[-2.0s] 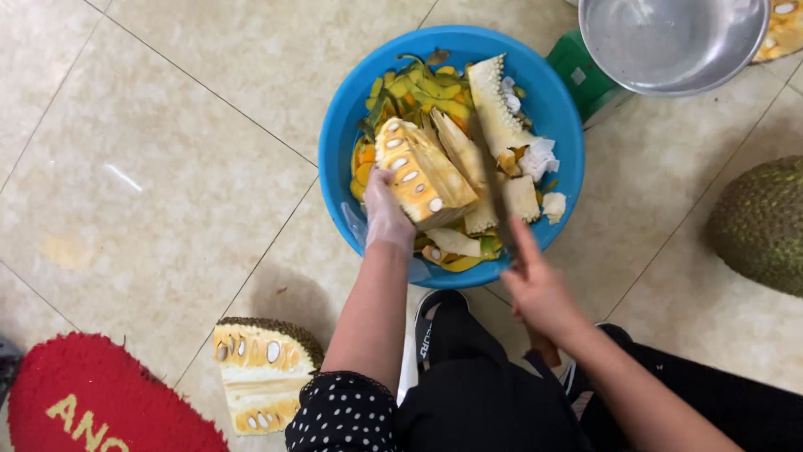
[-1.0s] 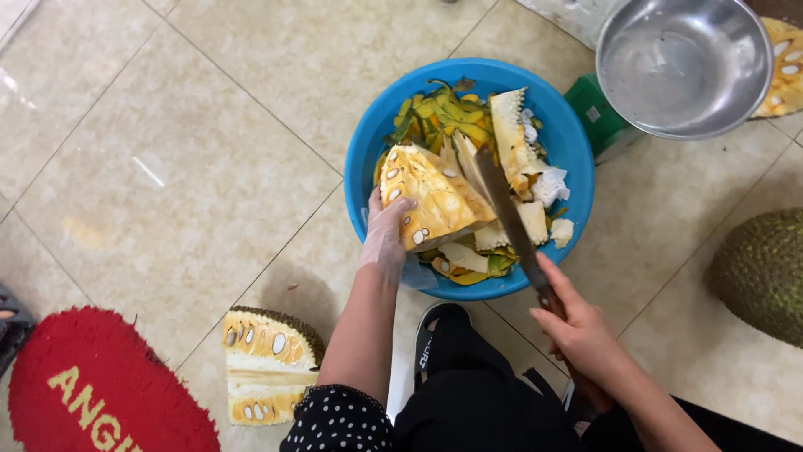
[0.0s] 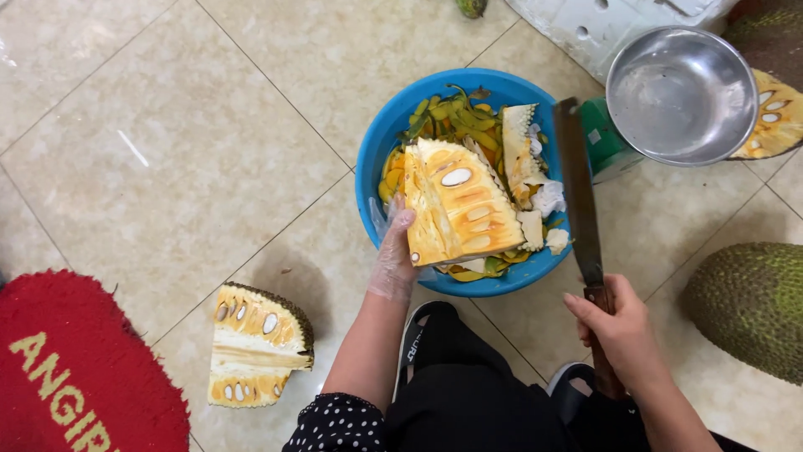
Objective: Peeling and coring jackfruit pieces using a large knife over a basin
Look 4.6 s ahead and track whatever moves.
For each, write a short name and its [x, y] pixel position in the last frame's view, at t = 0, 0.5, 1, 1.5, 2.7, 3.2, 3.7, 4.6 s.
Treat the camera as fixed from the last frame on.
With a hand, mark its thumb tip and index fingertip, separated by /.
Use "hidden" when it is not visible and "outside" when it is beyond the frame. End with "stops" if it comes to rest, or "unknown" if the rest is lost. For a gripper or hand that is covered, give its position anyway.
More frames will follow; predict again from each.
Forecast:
large knife with wooden handle: [590, 251] [580, 178] [579, 145] [531, 264] [518, 294] [517, 275] [495, 231] [490, 202]
jackfruit wedge with spiky rind: [459, 203] [493, 209] [495, 207] [454, 192] [449, 209] [461, 213] [452, 202] [462, 210]
left hand: [414, 212]/[421, 178] [454, 214]/[440, 186] [456, 182]/[471, 175] [418, 181]/[445, 171] [413, 183]/[453, 178] [415, 182]/[452, 174] [426, 180]/[461, 170] [438, 184]/[478, 190]
right hand: [571, 298]/[578, 287] [575, 230]/[548, 229] [580, 205]/[569, 227] [582, 334]/[579, 332] [556, 354]/[566, 361] [548, 330]/[553, 333] [526, 295]/[529, 303] [518, 250]/[524, 294]

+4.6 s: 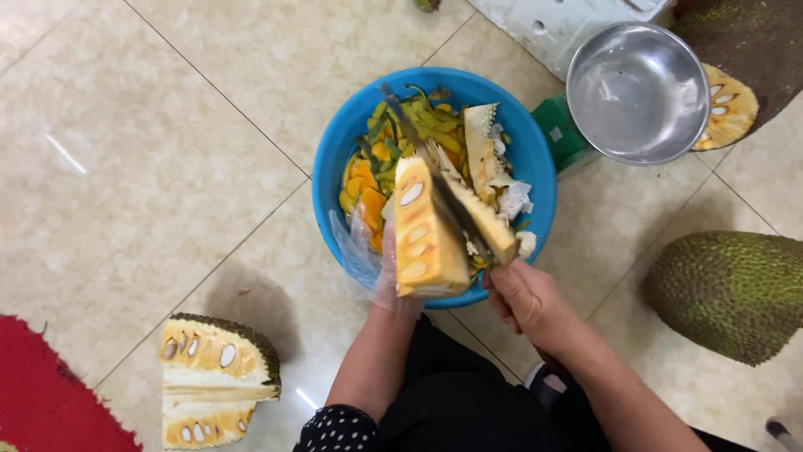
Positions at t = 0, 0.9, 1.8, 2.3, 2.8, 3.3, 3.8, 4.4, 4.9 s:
large knife with wooden handle: [462, 216] [480, 248] [483, 177] [487, 203] [531, 254] [521, 234] [548, 233] [567, 226] [559, 249]
jackfruit wedge with spiky rind: [433, 226] [420, 218] [453, 225] [469, 233] [475, 235] [478, 233] [482, 226] [480, 207] [471, 203]
left hand: [405, 200]/[449, 203] [411, 204]/[438, 202] [419, 207]/[439, 197] [478, 230]/[459, 201] [481, 222]/[470, 212] [451, 240]/[460, 221] [460, 225]/[467, 218] [486, 226]/[466, 192] [470, 234]/[453, 197]
right hand: [493, 267]/[502, 312] [499, 283]/[506, 298] [505, 205]/[519, 257] [494, 209]/[493, 228] [550, 283]/[560, 293] [521, 248]/[549, 275] [553, 245]/[575, 271] [584, 229]/[579, 276] [591, 275]/[603, 311]

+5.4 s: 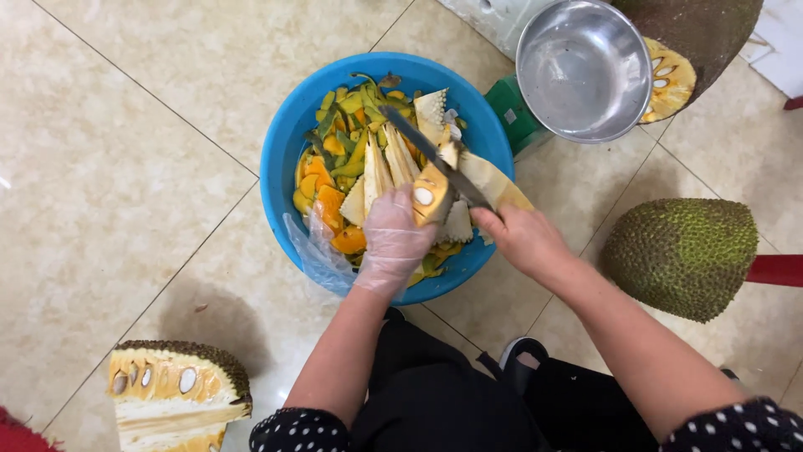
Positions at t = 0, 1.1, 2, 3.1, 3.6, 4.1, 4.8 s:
large knife with wooden handle: [467, 188] [493, 231] [454, 196] [488, 291] [441, 238] [446, 225] [470, 234]
jackfruit wedge with spiky rind: [432, 198] [415, 207] [412, 223] [393, 217] [399, 203] [408, 198] [399, 189]
long strip of jackfruit rind: [494, 183] [422, 150] stops
left hand: [431, 227]/[411, 190] [436, 222]/[399, 184] [426, 221]/[386, 193] [346, 187]/[348, 198] [358, 177]/[345, 203] [368, 173]/[377, 191] [415, 188]/[359, 166]
right hand: [471, 216]/[500, 240] [509, 257]/[540, 279] [462, 208]/[495, 243] [521, 326]/[547, 331] [457, 265]/[490, 272] [453, 252]/[486, 261] [486, 260]/[514, 276]

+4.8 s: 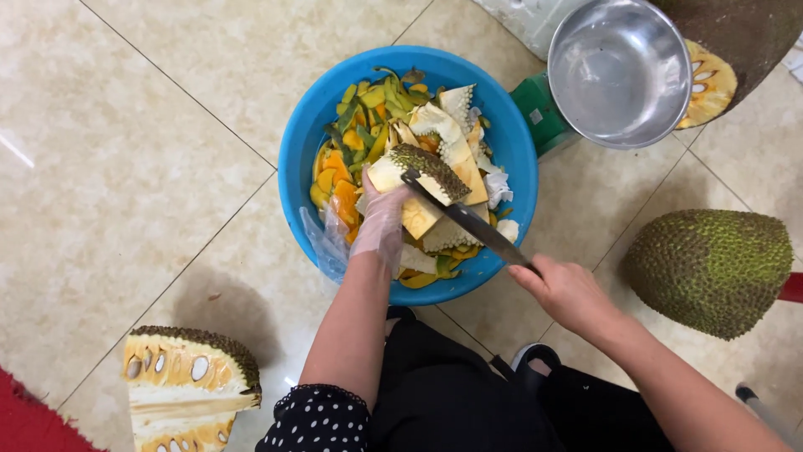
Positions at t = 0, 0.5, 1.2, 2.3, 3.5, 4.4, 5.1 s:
large knife with wooden handle: [489, 236] [489, 235] [495, 240] [493, 233] [409, 181] [491, 234] [483, 243]
jackfruit wedge with spiky rind: [418, 186] [413, 191] [409, 194] [408, 219] [436, 226] [440, 242] [440, 242]
small peeled jackfruit chunk: hidden hidden hidden hidden [386, 260] [403, 250] [366, 247]
left hand: [434, 186]/[377, 160] [417, 192]/[369, 168] [404, 196]/[378, 182] [351, 220]/[368, 199] [372, 241]/[396, 199] [383, 192]/[411, 200] [329, 206]/[370, 204]
right hand: [505, 264]/[533, 282] [495, 255]/[520, 280] [509, 264]/[529, 290] [503, 265]/[548, 248] [501, 234]/[483, 173] [494, 223]/[495, 240] [484, 257]/[499, 205]

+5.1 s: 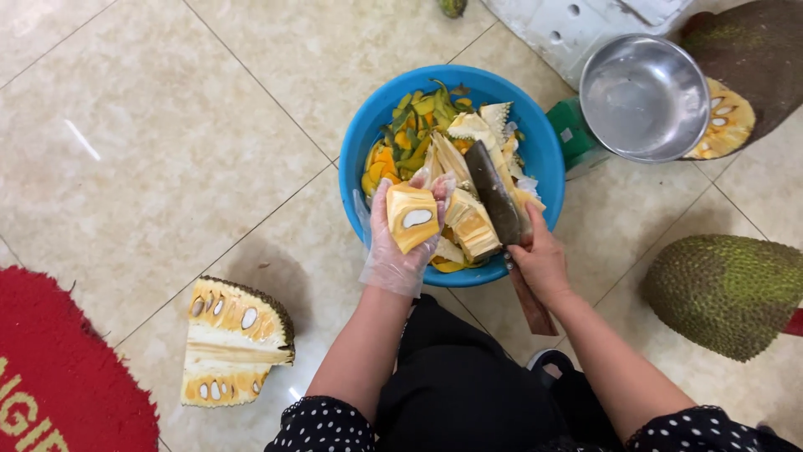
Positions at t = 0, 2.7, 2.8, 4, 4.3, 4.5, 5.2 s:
large knife with wooden handle: [512, 232] [509, 235] [509, 235] [528, 237] [521, 261] [523, 272] [515, 272]
left hand: [386, 177]/[420, 180] [373, 237]/[365, 218] [371, 239]/[362, 220] [461, 185]/[428, 193] [440, 178]/[435, 200] [446, 182]/[437, 196] [468, 230]/[426, 188]

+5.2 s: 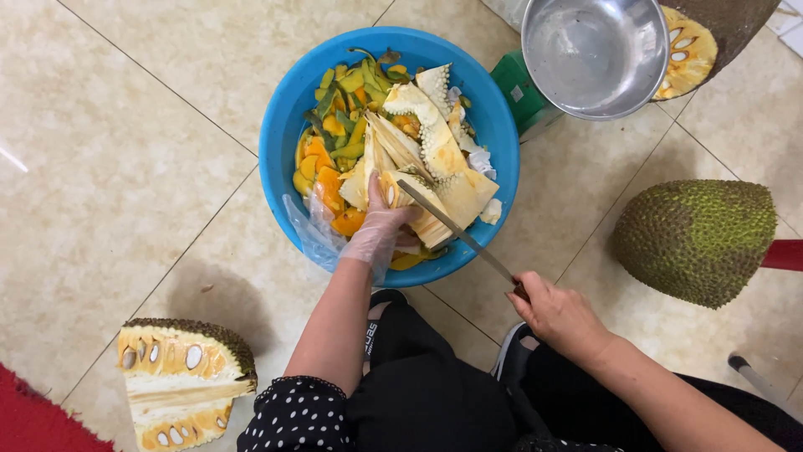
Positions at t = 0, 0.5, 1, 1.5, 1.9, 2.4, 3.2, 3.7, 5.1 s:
large knife with wooden handle: [483, 254] [449, 224] [448, 198] [470, 217] [480, 249] [491, 226] [513, 227] [482, 215] [423, 201]
jackfruit wedge with spiky rind: [417, 207] [415, 207] [420, 198] [420, 207] [381, 191] [386, 181] [394, 195] [393, 192] [349, 221]
left hand: [426, 219]/[375, 176] [423, 213]/[388, 177] [430, 208]/[397, 171] [431, 195]/[378, 176] [362, 189]/[356, 182] [342, 187]/[346, 172] [339, 196]/[348, 176] [335, 185]/[357, 177] [323, 235]/[317, 210]
right hand: [512, 299]/[516, 282] [469, 260]/[485, 255] [462, 227]/[476, 225] [490, 252]/[507, 255] [512, 288]/[524, 277] [530, 255]/[532, 239] [562, 249]/[566, 231] [537, 231]/[533, 218] [445, 220]/[446, 201]

